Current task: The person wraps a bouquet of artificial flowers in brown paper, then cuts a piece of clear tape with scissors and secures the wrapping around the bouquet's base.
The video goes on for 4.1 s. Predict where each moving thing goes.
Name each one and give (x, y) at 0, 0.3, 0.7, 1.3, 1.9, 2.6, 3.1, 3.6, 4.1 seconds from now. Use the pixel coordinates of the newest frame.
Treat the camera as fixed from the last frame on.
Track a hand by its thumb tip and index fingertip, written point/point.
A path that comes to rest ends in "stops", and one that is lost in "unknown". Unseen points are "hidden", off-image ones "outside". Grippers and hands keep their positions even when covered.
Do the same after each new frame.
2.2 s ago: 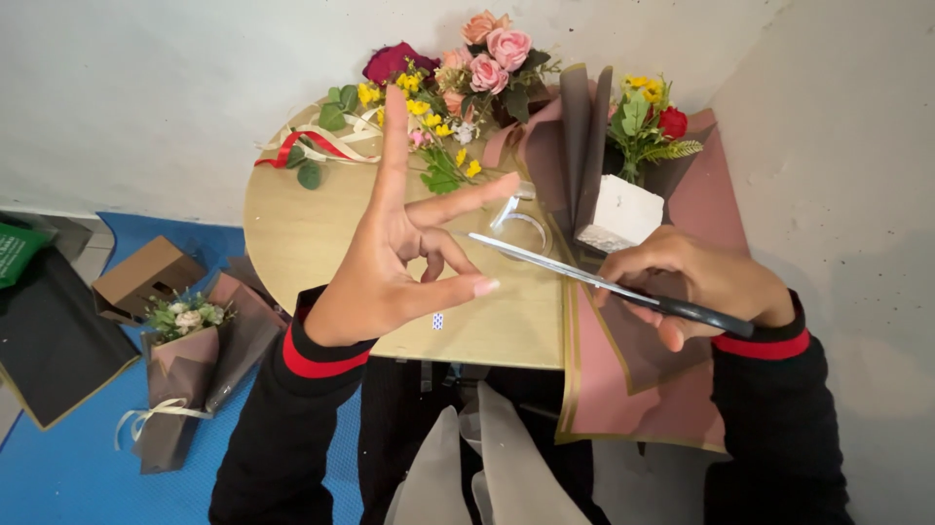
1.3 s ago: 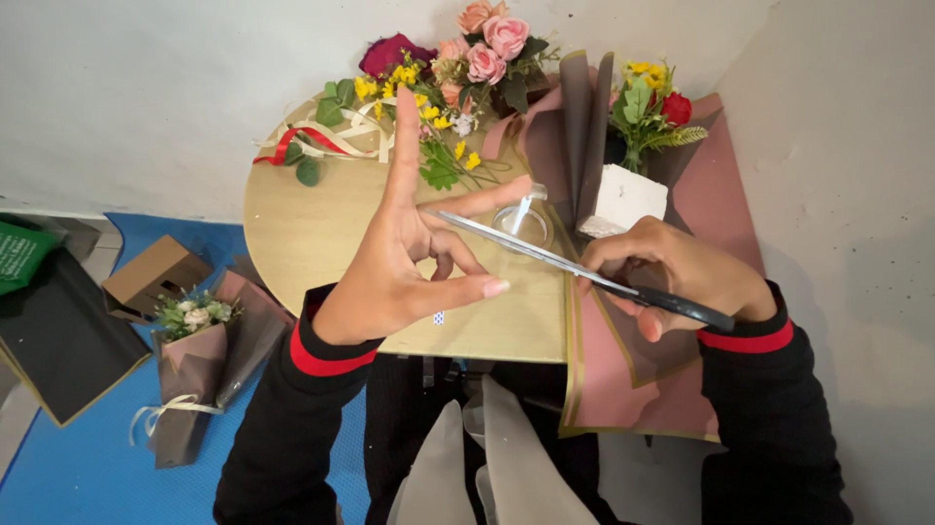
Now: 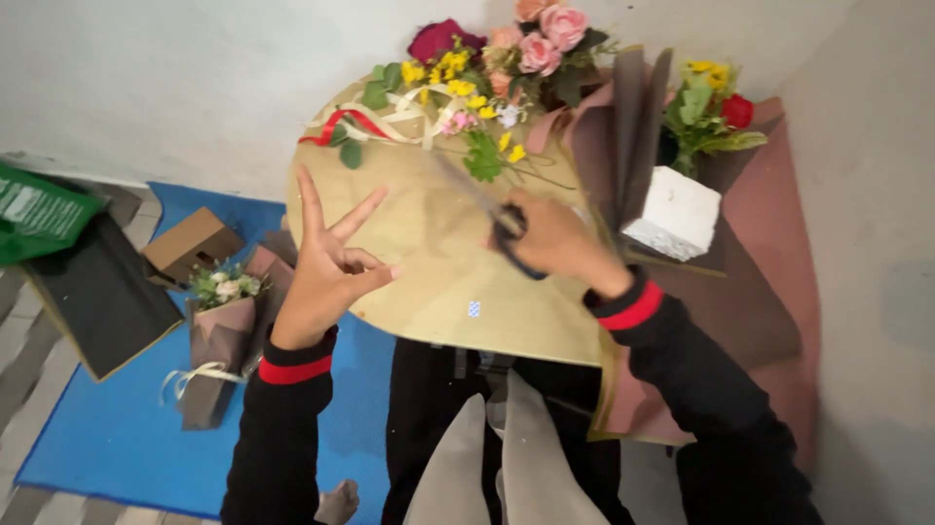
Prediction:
black-handled scissors: (494, 213) (441, 230) (444, 223) stops
piece of clear tape: (429, 210) (386, 210) (442, 221) (487, 241) (501, 235) (520, 216) (534, 285) (536, 279) (543, 265)
piece of clear tape: (397, 267) (393, 281) (424, 301) (473, 331) (494, 336) (498, 307) (512, 355) (522, 351) (523, 346)
left hand: (401, 278)/(300, 165) (400, 294)/(300, 184) (430, 318)/(353, 192) (465, 346)/(404, 205) (488, 345)/(440, 224) (490, 318)/(454, 247) (474, 385)/(465, 324) (464, 384)/(468, 334) (491, 364)/(495, 338)
right hand: (494, 247)/(499, 212) (455, 256)/(454, 224) (455, 210)/(439, 210) (487, 242)/(485, 229) (510, 229)/(505, 227) (507, 299)/(534, 210) (526, 355)/(547, 278) (526, 355)/(542, 279) (528, 342)/(550, 269)

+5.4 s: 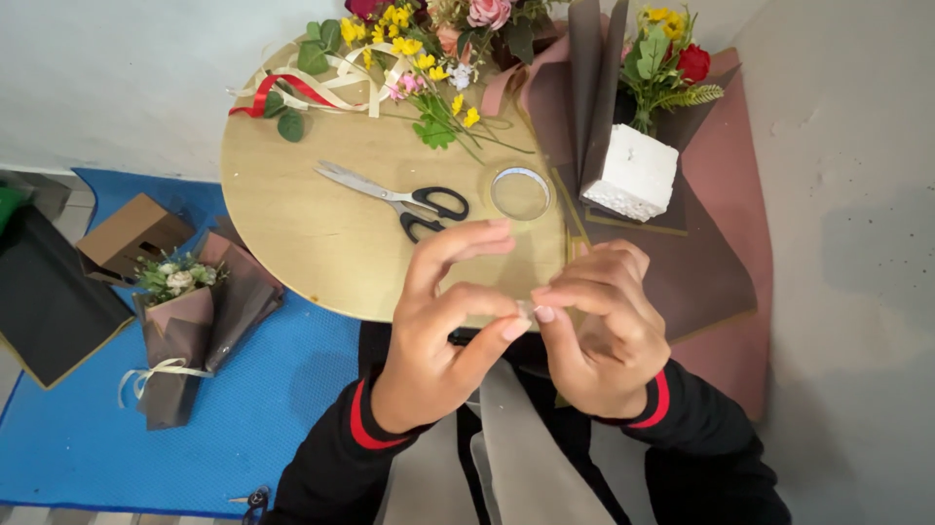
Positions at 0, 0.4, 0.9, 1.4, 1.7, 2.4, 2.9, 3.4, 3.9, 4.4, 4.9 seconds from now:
foam-based bouquet in brown paper: (633, 114) (633, 114) (633, 114) (633, 114) (633, 114) (633, 114) (633, 114) (636, 109) (647, 104) (674, 84) (625, 82)
piece of clear tape: (526, 311) (519, 324) (522, 318) (343, 251) (347, 295) (361, 316) (593, 181) (620, 182) (651, 183) (686, 184) (575, 189)
left hand: (517, 317)/(520, 315) (502, 336)/(511, 337) (504, 322)/(512, 349) (323, 291)/(333, 293) (314, 290)/(334, 297) (362, 330)/(342, 319) (489, 259)/(481, 224) (633, 155)/(575, 167) (624, 148)/(573, 132) (601, 178)/(603, 137) (492, 193)/(538, 180)
right hand: (543, 293)/(541, 301) (545, 310)/(540, 314) (566, 310)/(544, 307) (351, 240)/(352, 237) (348, 291)/(352, 277) (361, 302)/(360, 298) (595, 160)/(610, 147) (669, 175)/(688, 167) (658, 180)/(678, 167) (694, 173)/(740, 148) (588, 179)/(598, 168)

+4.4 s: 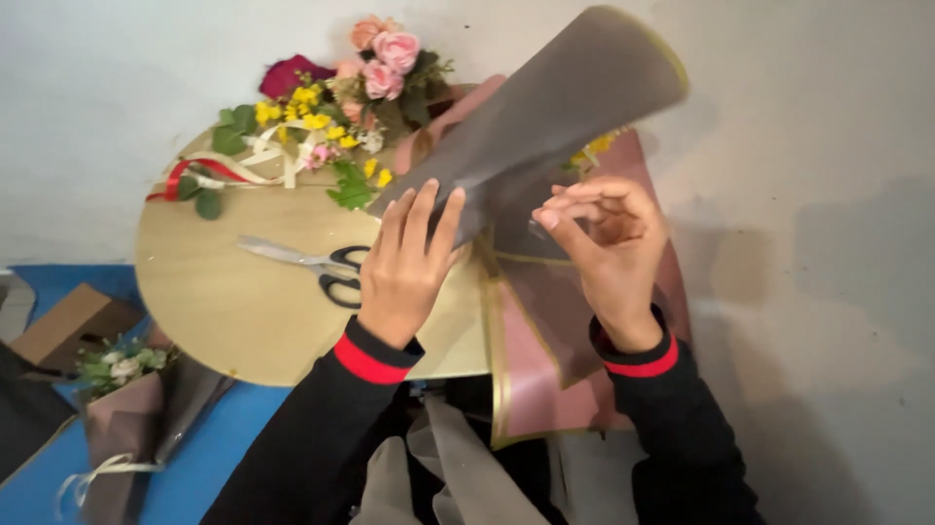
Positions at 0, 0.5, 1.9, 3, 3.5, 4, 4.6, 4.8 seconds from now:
foam-based bouquet in brown paper: (519, 139) (449, 147) (461, 50) (470, 39) (466, 51) (467, 53) (470, 74) (471, 72)
piece of clear tape: (535, 226) (401, 249) (394, 97) (397, 79) (402, 82) (396, 79) (408, 85) (410, 87)
left hand: (462, 229)/(457, 192) (329, 260)/(369, 243) (369, 106)/(379, 81) (373, 75)/(384, 72) (377, 84)/(392, 76) (381, 87)/(396, 85) (389, 96)/(407, 88) (396, 100)/(412, 96)
right hand: (540, 216)/(572, 190) (412, 237)/(414, 227) (393, 102)/(404, 87) (397, 84)/(401, 65) (406, 77)/(411, 79) (409, 74)/(411, 74) (421, 71)/(423, 71) (426, 74)/(425, 74)

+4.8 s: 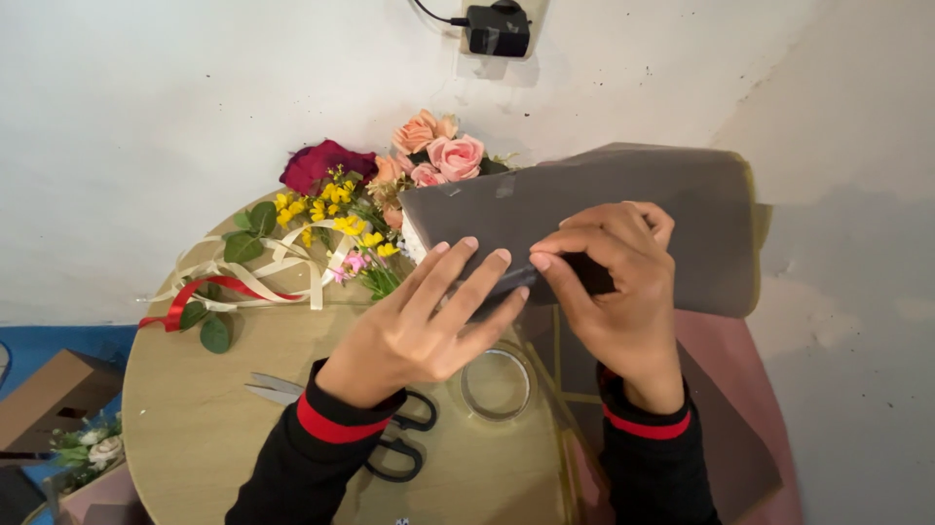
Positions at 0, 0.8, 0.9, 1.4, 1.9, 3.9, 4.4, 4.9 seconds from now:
foam-based bouquet in brown paper: (581, 227) (595, 229) (596, 223) (641, 162) (684, 91) (419, 255) (468, 268) (453, 281)
piece of clear tape: (520, 273) (525, 292) (524, 293) hidden hidden hidden hidden hidden
piece of clear tape: hidden hidden hidden hidden hidden outside (550, 388) (502, 381)
left hand: (510, 305)/(527, 291) (512, 310)/(524, 317) (511, 329)/(511, 325) (441, 353)/(449, 360) (471, 321)/(412, 343) (404, 252)/(361, 206) (456, 329)/(419, 246) (465, 340)/(398, 248)
right hand: (536, 247)/(536, 249) (541, 249)/(559, 242) (530, 266)/(566, 245) (531, 360)/(464, 307) (598, 215)/(636, 138) outside (548, 411)/(571, 406) (501, 380)/(530, 390)

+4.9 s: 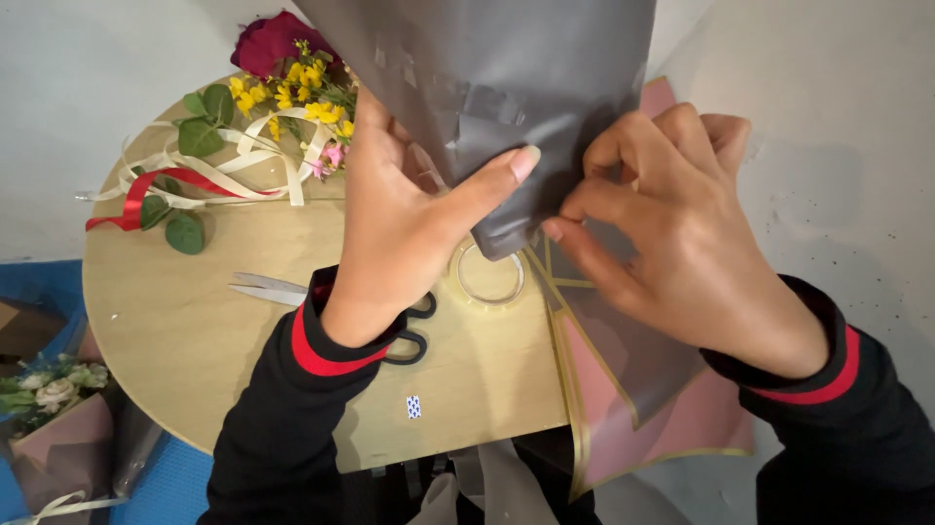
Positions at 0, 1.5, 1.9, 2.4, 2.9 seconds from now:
foam-based bouquet in brown paper: (511, 95) (504, 85) (496, 77) (482, 77) (471, 55)
piece of clear tape: (544, 219) (526, 212) (525, 209) (536, 206) (495, 209)
left hand: (524, 158)/(447, 64) (520, 149)/(441, 68) (523, 154)/(432, 67) (505, 152)/(418, 59) (470, 114)/(416, 50)
right hand: (543, 217)/(571, 225) (530, 202)/(562, 209) (530, 203)/(566, 210) (545, 211)/(670, 208) (523, 225)/(510, 221)

